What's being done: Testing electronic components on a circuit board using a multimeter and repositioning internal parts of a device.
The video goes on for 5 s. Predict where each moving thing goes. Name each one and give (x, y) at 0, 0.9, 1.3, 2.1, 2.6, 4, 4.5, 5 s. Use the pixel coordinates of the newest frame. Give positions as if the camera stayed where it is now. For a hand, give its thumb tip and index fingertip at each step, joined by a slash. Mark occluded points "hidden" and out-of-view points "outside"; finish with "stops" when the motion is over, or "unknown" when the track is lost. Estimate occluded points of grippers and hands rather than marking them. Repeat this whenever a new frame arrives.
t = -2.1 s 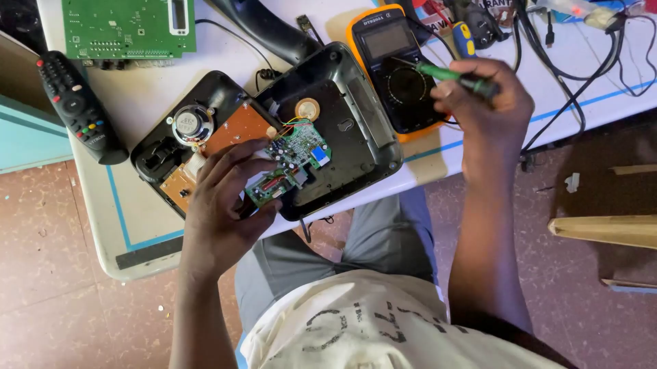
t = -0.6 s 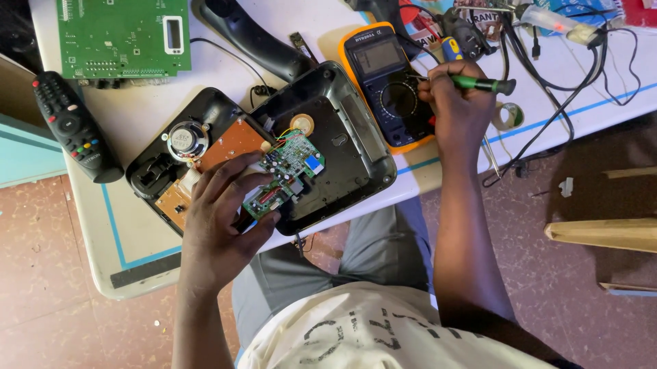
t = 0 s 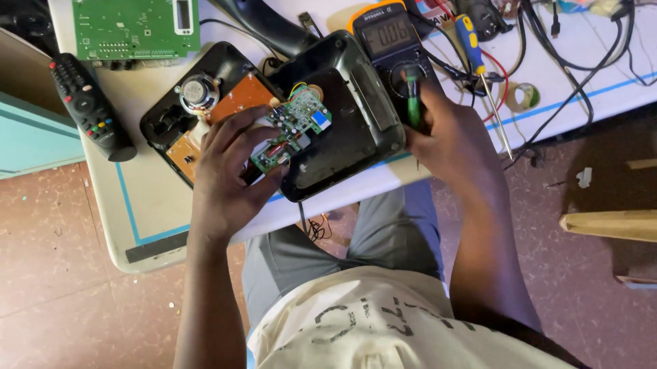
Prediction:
red test lead: (501, 77) (501, 77) (461, 1) (485, 46) (510, 68) (389, 56) (319, 151) (340, 204)
black test lead: (452, 74) (452, 74) (472, 78) (472, 39) (432, 47) (344, 77) (362, 120) (264, 184)
black plastic telephone base shell: (334, 115) (347, 111) (336, 115) (333, 117) (341, 111) (326, 120) stops
left hand: (280, 169)/(280, 136) (350, 182)/(360, 172) (349, 184)/(356, 175) (352, 181)/(355, 171) (348, 181)/(358, 172) (347, 183)/(356, 173) (393, 177)/(394, 159) (282, 194)/(285, 193)
right hand: (386, 133)/(399, 89) (438, 72)/(439, 42) outside/(442, 9) outside (508, 77)/(511, 56) (436, 56)/(441, 57) (402, 161)/(405, 157) (409, 202)/(387, 215)

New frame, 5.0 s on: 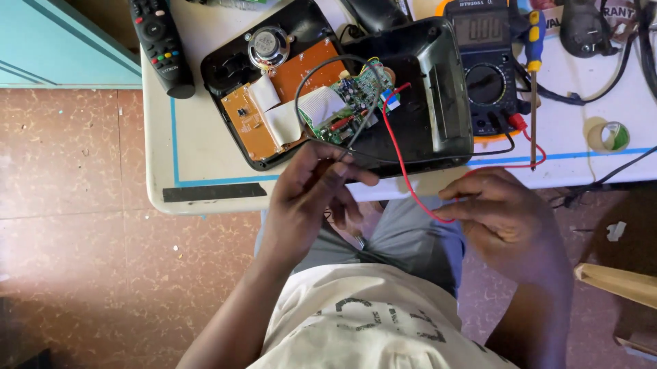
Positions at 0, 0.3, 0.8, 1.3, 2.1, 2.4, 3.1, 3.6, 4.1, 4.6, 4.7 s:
red test lead: (413, 193) (404, 196) (414, 197) (432, 187) (450, 189) (451, 186) (400, 198) (420, 142) (400, 126) (382, 140) (383, 138)
black test lead: (344, 151) (383, 210) (392, 217) (428, 233) (368, 195) (364, 193) (338, 200) (296, 165) (338, 159) stops
left hand: (343, 166)/(345, 167) (368, 211)/(375, 210) (387, 202)/(396, 215) (401, 220)/(409, 219) (375, 201)/(381, 207) (384, 202)/(384, 196) (385, 175)/(383, 169) (347, 102)/(342, 94) (355, 109)/(353, 113) (360, 101)/(365, 101) (361, 99)/(367, 99)
right hand: (463, 208)/(438, 216) (430, 227)/(422, 230) (496, 230)/(475, 242) (433, 210)/(439, 165) (412, 204)/(411, 190) (415, 196)/(402, 191) (386, 208)/(399, 211) (421, 159)/(423, 143) (406, 130)/(411, 131) (394, 142)/(394, 146) (395, 142)/(395, 145)

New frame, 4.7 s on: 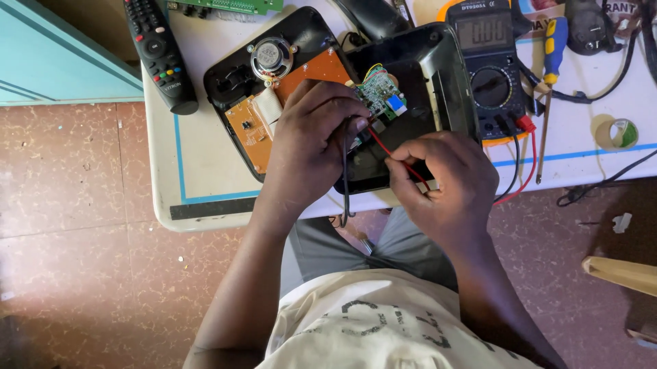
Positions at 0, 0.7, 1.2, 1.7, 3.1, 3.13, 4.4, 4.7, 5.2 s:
red test lead: (386, 151) (383, 151) (383, 148) (384, 144) (447, 212) (447, 212) (448, 203) (448, 206) (449, 212)
black test lead: (345, 174) (346, 175) (347, 177) (347, 176) (376, 216) stops
left hand: (362, 113)/(368, 113) (357, 112)/(366, 116) (359, 111)/(369, 119) (367, 115)/(369, 119) (382, 169)/(394, 173) (382, 169)/(394, 173) (392, 170)/(399, 174) (387, 170)/(398, 176) (381, 174)/(397, 177)
right hand: (398, 154)/(398, 158) (401, 157)/(395, 159) (400, 154)/(397, 159) (395, 156)/(397, 150) (491, 94)/(520, 83) (491, 93)/(520, 83) (484, 85)/(505, 91) (485, 86)/(505, 91) (494, 98)/(497, 80)

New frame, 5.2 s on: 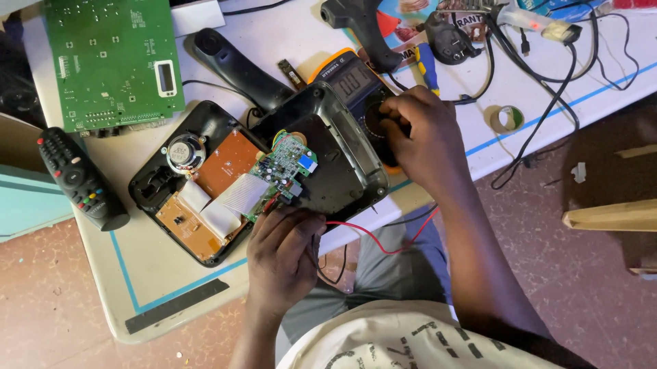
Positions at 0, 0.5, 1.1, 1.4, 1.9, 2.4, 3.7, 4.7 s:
orange and black multimeter: (368, 106) (369, 108) (367, 113) (369, 111) (367, 111) (367, 112) (382, 110) (382, 110)
red test lead: (377, 242) (379, 243) (381, 246) (383, 245) (382, 244) (383, 246) (378, 210) (381, 236)
black test lead: (315, 264) (315, 266) (315, 267) (315, 267) (316, 266) (316, 268) hidden (376, 272)
left hand: (306, 227)/(320, 225) (312, 223)/(319, 224) (310, 226)/(320, 227) (313, 226)/(321, 226) (314, 224)/(322, 225) (311, 226)/(321, 226) (343, 286)/(354, 283) (360, 286)/(355, 275)
right hand: (388, 126)/(383, 111) (394, 119)/(379, 110) (396, 121)/(375, 121) (386, 126)/(376, 118) (387, 119)/(372, 121) (385, 121)/(375, 120) (392, 206)/(385, 198) (380, 284)/(357, 253)

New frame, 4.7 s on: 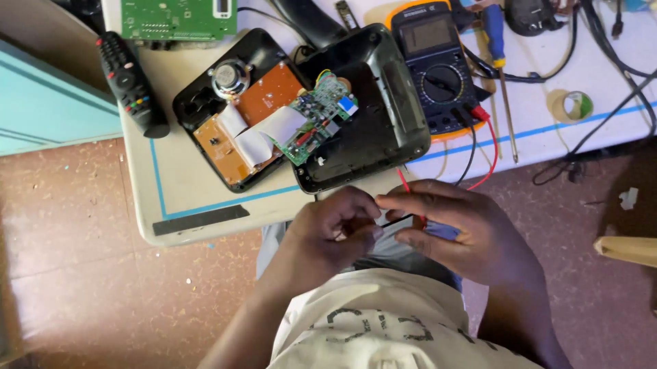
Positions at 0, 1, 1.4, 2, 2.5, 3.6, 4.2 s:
red test lead: (409, 191) (382, 230) (441, 215) (333, 156) (331, 143) (358, 148) (343, 158)
black test lead: (395, 225) (331, 180) (374, 200) (291, 196) (303, 163) (313, 199) (308, 199)
left hand: (377, 236)/(374, 223) (315, 204)/(318, 201) (357, 248)/(356, 228) (297, 166)/(300, 154) (314, 149)/(321, 140) (321, 146)/(325, 146) (311, 149)/(317, 154)
right hand: (397, 238)/(381, 203) (377, 215)/(362, 204) (333, 242)/(330, 244) (335, 164)/(322, 129) (331, 144)/(338, 129) (356, 152)/(365, 136) (346, 157)/(348, 156)

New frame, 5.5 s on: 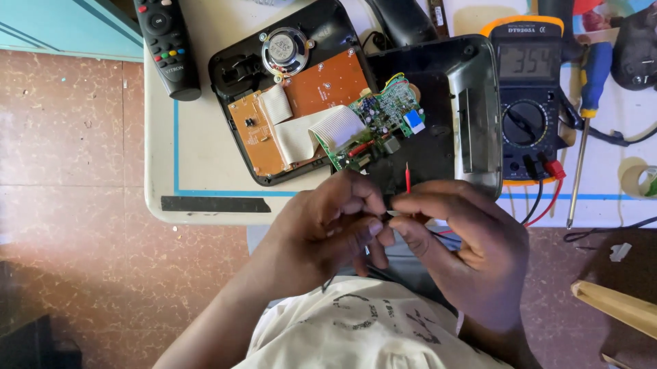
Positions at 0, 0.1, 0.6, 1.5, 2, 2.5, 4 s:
red test lead: (409, 186) (403, 190) (412, 198) (399, 166) (395, 162) stops
black test lead: (382, 217) (378, 221) (376, 250) (331, 187) stops
left hand: (376, 220)/(375, 212) (377, 224)/(375, 218) (386, 254)/(400, 228) (379, 133)/(382, 128) (381, 134)/(384, 130) stops
right hand: (401, 216)/(400, 204) (402, 218)/(396, 215) (419, 218)/(417, 228) (406, 170)/(404, 169) (406, 164)/(404, 167) stops

